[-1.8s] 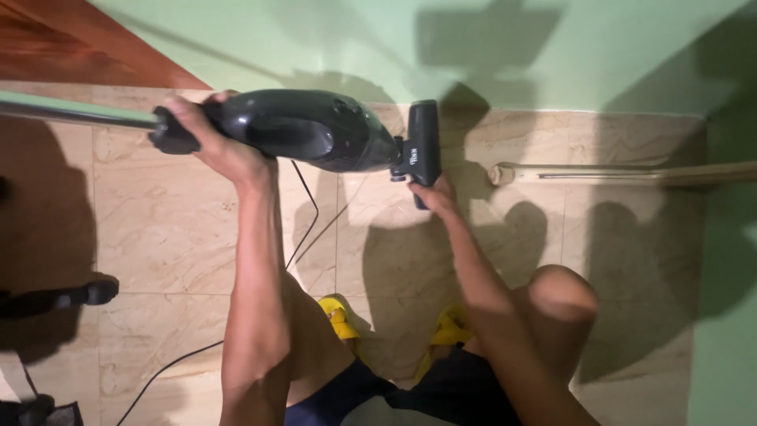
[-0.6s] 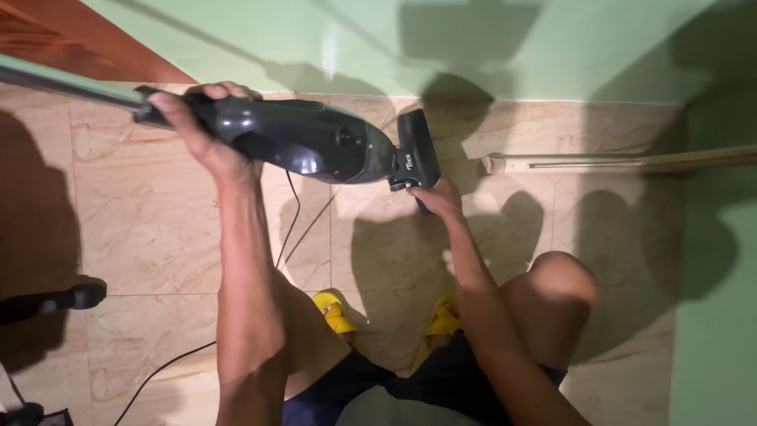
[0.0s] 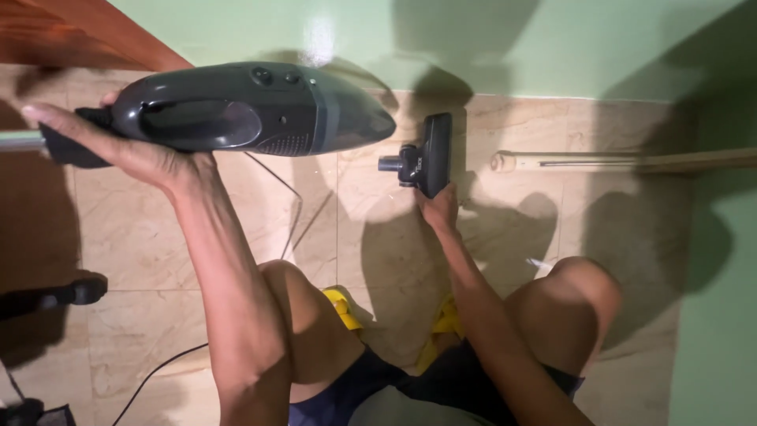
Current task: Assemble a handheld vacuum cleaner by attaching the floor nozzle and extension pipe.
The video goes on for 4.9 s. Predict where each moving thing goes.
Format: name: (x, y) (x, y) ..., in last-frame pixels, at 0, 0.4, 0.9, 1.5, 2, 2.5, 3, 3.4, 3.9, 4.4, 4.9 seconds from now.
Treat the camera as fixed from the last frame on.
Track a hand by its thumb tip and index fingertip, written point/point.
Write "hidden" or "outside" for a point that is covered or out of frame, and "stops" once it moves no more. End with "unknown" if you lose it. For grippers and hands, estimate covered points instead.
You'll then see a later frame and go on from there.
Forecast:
black stick vacuum cleaner with metal pipe: (231, 110) (283, 107) (433, 132) (444, 131) (448, 136) (450, 128) (447, 127) (453, 123) (470, 139) (492, 132) (506, 131)
black floor nozzle: (432, 160) (424, 161) (457, 187) stops
left hand: (51, 117)/(78, 109) (112, 104)/(168, 107) (367, 107)/(395, 108) (365, 103)/(396, 100) (381, 112)/(408, 107) (397, 103)/(419, 98) (386, 104)/(416, 100) (393, 111)/(423, 103) (413, 125)/(427, 107) (447, 128)/(437, 85) (307, 82)/(318, 57)
right hand: (414, 190)/(446, 182) (431, 186)/(450, 168) (459, 137)/(479, 96) (471, 160)/(496, 132) (467, 143)/(493, 120) (470, 133)/(495, 118) (469, 130)/(492, 113) (472, 133)/(492, 100) (464, 124)/(451, 129) (491, 97)/(477, 100) (454, 114)/(456, 115)

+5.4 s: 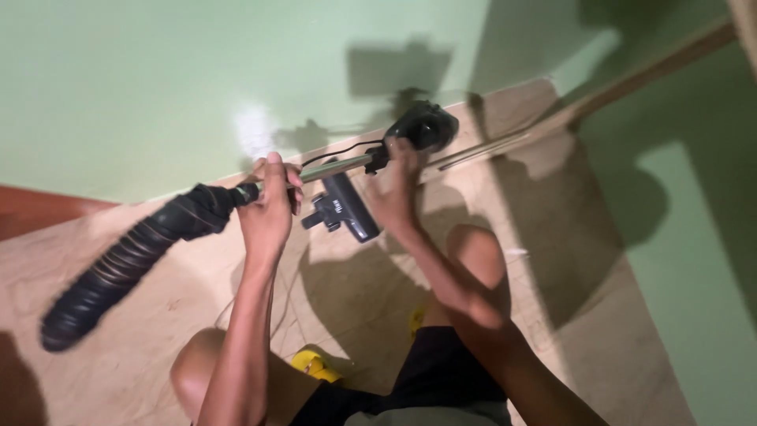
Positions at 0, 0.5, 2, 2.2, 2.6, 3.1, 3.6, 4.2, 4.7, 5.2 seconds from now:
black stick vacuum cleaner with metal pipe: (418, 130) (486, 106) (439, 131) (407, 143) (395, 137) (487, 111) (519, 85) (516, 83) (494, 80) (432, 110)
left hand: (272, 156)/(294, 176) (395, 154)/(406, 173) (329, 137)/(351, 157) (279, 147)/(309, 170) (256, 151)/(286, 174) (417, 143)/(422, 156) (451, 121)/(456, 138) (453, 113)/(459, 130) (437, 121)/(437, 135) (352, 147)/(357, 165)
right hand: (374, 171)/(398, 139) (422, 159)/(417, 144) (384, 159)/(379, 145) (349, 169)/(344, 158) (333, 170)/(325, 163) (439, 149)/(436, 137) (469, 133)/(469, 120) (477, 129)/(471, 116) (456, 125)/(454, 108) (399, 153)/(405, 102)

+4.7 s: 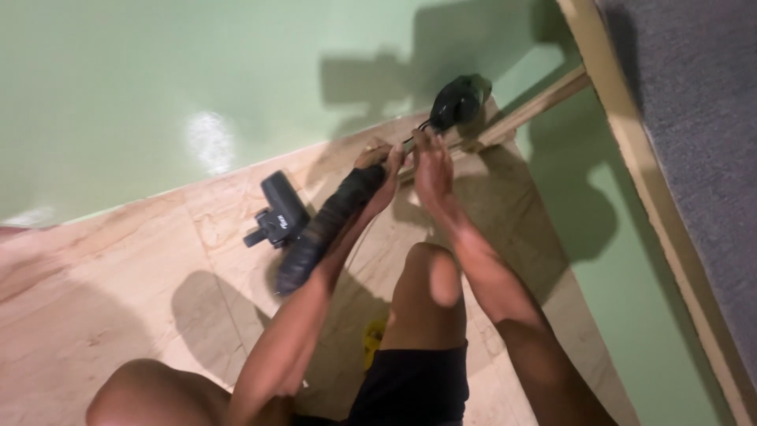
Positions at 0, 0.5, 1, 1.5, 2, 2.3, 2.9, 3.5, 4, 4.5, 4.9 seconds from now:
black stick vacuum cleaner with metal pipe: (457, 103) (392, 136) (298, 172) (181, 229) (10, 315) outside (46, 294) (282, 217) (388, 233) (442, 205) (481, 191)
left hand: (398, 148)/(399, 161) (299, 187)/(308, 204) (130, 231)/(164, 253) outside outside outside outside outside (194, 210)/(218, 258) (328, 217)/(339, 246) (401, 219)/(401, 239)
right hand: (418, 148)/(416, 130) (360, 179)/(363, 125) (285, 195)/(300, 150) (188, 246)/(195, 199) (55, 312)/(43, 266) outside (72, 300)/(76, 250) (255, 228)/(278, 185) (345, 237)/(378, 210) (410, 219)/(430, 192) (458, 211)/(469, 181)

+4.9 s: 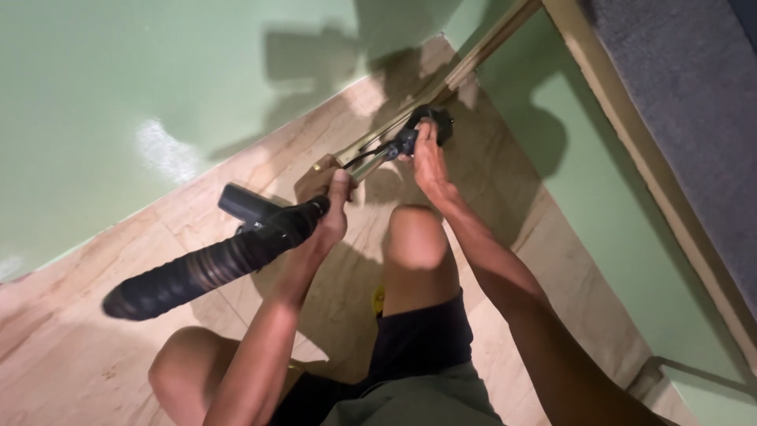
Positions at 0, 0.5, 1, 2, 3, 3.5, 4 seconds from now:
black stick vacuum cleaner with metal pipe: (423, 130) (459, 107) (389, 144) (291, 203) (292, 215) (266, 222) (122, 301)
left hand: (342, 169)/(349, 190) (407, 143)/(410, 155) (268, 177)/(293, 203) (11, 268)/(85, 295) (16, 262)/(86, 286) (148, 242)/(109, 217) (155, 286)/(138, 282)
right hand: (413, 157)/(417, 125) (444, 131)/(460, 98) (372, 165)/(390, 143) (311, 211)/(340, 174) (308, 214)/(300, 184) (289, 214)/(260, 201) (136, 297)/(72, 282)

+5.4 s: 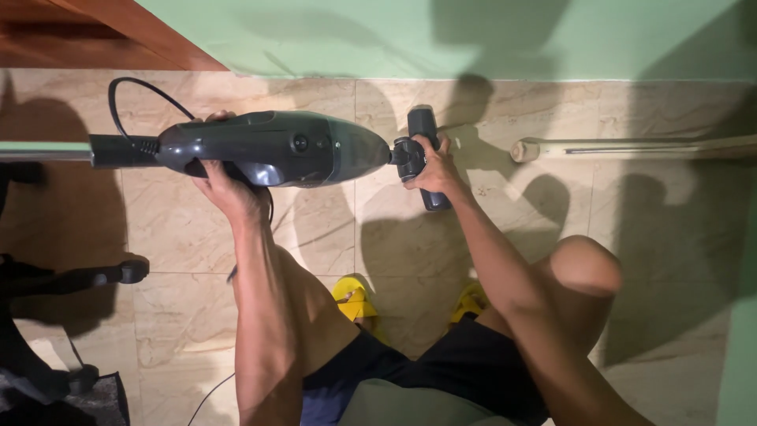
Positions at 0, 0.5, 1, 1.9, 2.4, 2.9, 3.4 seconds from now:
black stick vacuum cleaner with metal pipe: (270, 149) (275, 149) (238, 154) (254, 140) (254, 140) (277, 141) (306, 143)
black floor nozzle: (425, 157) (398, 167) (407, 157) (415, 162) (422, 162) (416, 167) (421, 171)
left hand: (208, 145)/(201, 124) (213, 142)/(212, 123) (180, 153)/(180, 132) (157, 142)/(181, 118) (158, 136)/(187, 109) (216, 125)/(222, 107) (257, 127)/(258, 109)
right hand: (407, 188)/(415, 137) (384, 191)/(396, 142) (369, 181)/(369, 150) (405, 185)/(396, 141) (411, 187)/(398, 142) (398, 191)/(408, 139) (389, 195)/(440, 144)

